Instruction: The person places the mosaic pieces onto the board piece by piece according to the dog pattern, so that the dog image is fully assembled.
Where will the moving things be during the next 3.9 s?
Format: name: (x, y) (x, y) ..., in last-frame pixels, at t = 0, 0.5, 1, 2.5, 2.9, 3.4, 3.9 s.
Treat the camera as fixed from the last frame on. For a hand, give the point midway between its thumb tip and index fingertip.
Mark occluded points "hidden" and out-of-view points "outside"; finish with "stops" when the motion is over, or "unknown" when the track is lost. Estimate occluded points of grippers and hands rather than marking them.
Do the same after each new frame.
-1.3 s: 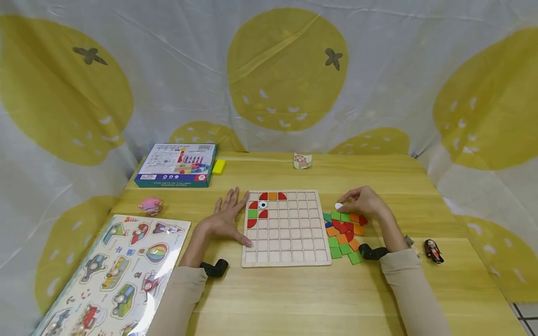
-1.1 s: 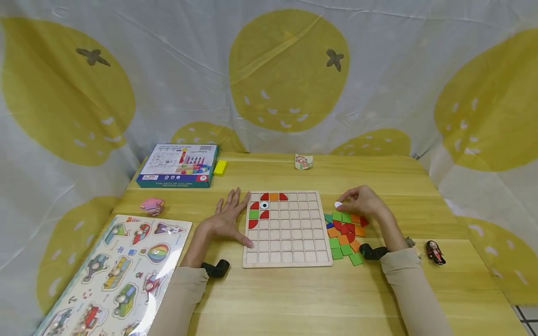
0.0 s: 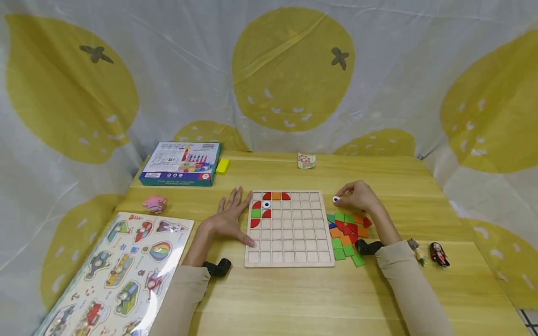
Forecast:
round white eye piece: (336, 200) (288, 203) stops
red triangle piece: (366, 208) (366, 208) (366, 208) (366, 208) (364, 205) (297, 207) (277, 205)
right hand: (331, 201) (283, 205) (280, 205) (363, 209) (360, 206) (293, 207) (270, 206)

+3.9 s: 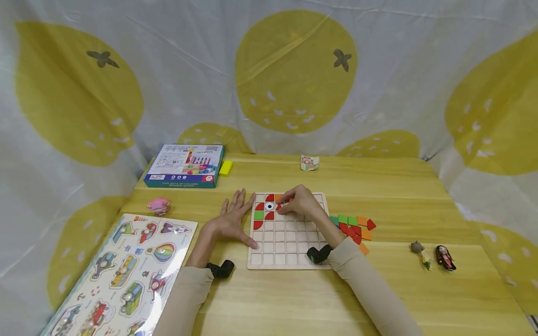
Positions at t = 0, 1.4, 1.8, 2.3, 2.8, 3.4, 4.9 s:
red quarter-circle piece: (371, 225) (370, 221) (371, 216) (369, 214) (307, 206) (289, 215) (292, 213)
right hand: (272, 208) (364, 220) (366, 217) (363, 215) (301, 209) (285, 217) (341, 224)

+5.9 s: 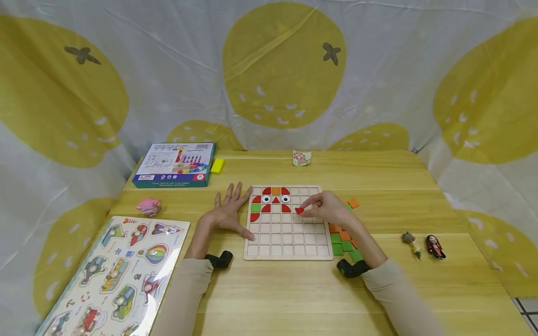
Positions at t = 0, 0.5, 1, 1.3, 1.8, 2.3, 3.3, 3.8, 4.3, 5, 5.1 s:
red quarter-circle piece: (299, 211) (266, 216) stops
orange square piece: (354, 203) (354, 203) (354, 203) (354, 203) (354, 203) (345, 199) (276, 217) stops
right hand: (295, 214) (260, 219) (266, 217) (312, 207) (351, 204) (342, 202) (272, 219) (290, 208) (352, 217) (351, 223) (350, 223)

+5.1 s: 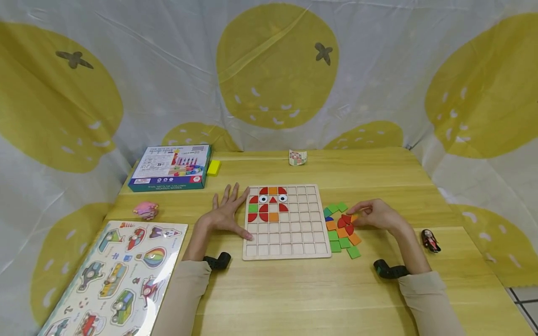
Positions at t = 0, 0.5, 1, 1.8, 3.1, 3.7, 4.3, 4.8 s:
red quarter-circle piece: (346, 218) (346, 215) (344, 214) (312, 214) (283, 216) stops
right hand: (346, 220) (341, 216) (341, 215) (307, 215) (278, 215) (335, 205) (341, 208) (338, 209)

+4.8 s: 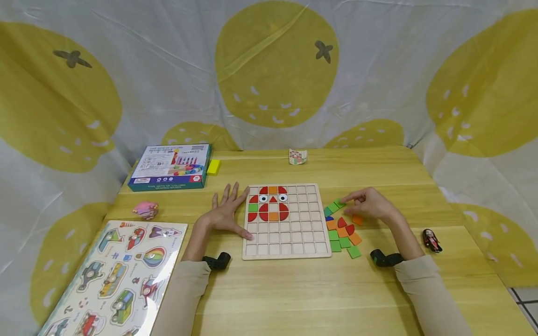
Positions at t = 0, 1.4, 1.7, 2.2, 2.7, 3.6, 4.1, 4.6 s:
red quarter-circle piece: (341, 222) (320, 204) (294, 197) stops
green square piece: (340, 203) (340, 203) (340, 203) (340, 203) (340, 203) (340, 203) (335, 199) (295, 206)
right hand: (338, 208) (319, 208) (291, 201) (289, 201) (284, 199) (331, 199) (329, 201) (289, 208)

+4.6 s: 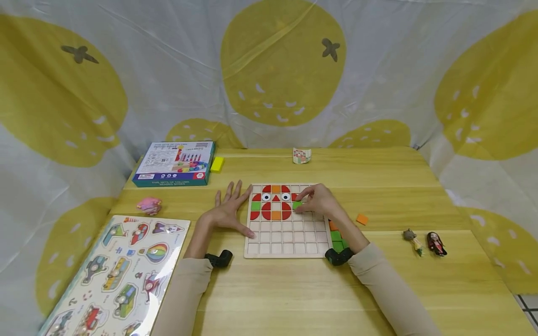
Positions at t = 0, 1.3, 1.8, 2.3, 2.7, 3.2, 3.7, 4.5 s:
red quarter-circle piece: hidden (352, 229) (344, 220) (344, 218) (305, 216) (298, 214) stops
right hand: (291, 207) (346, 224) (346, 223) (338, 220) (301, 218) (294, 218) (294, 218) (338, 212)

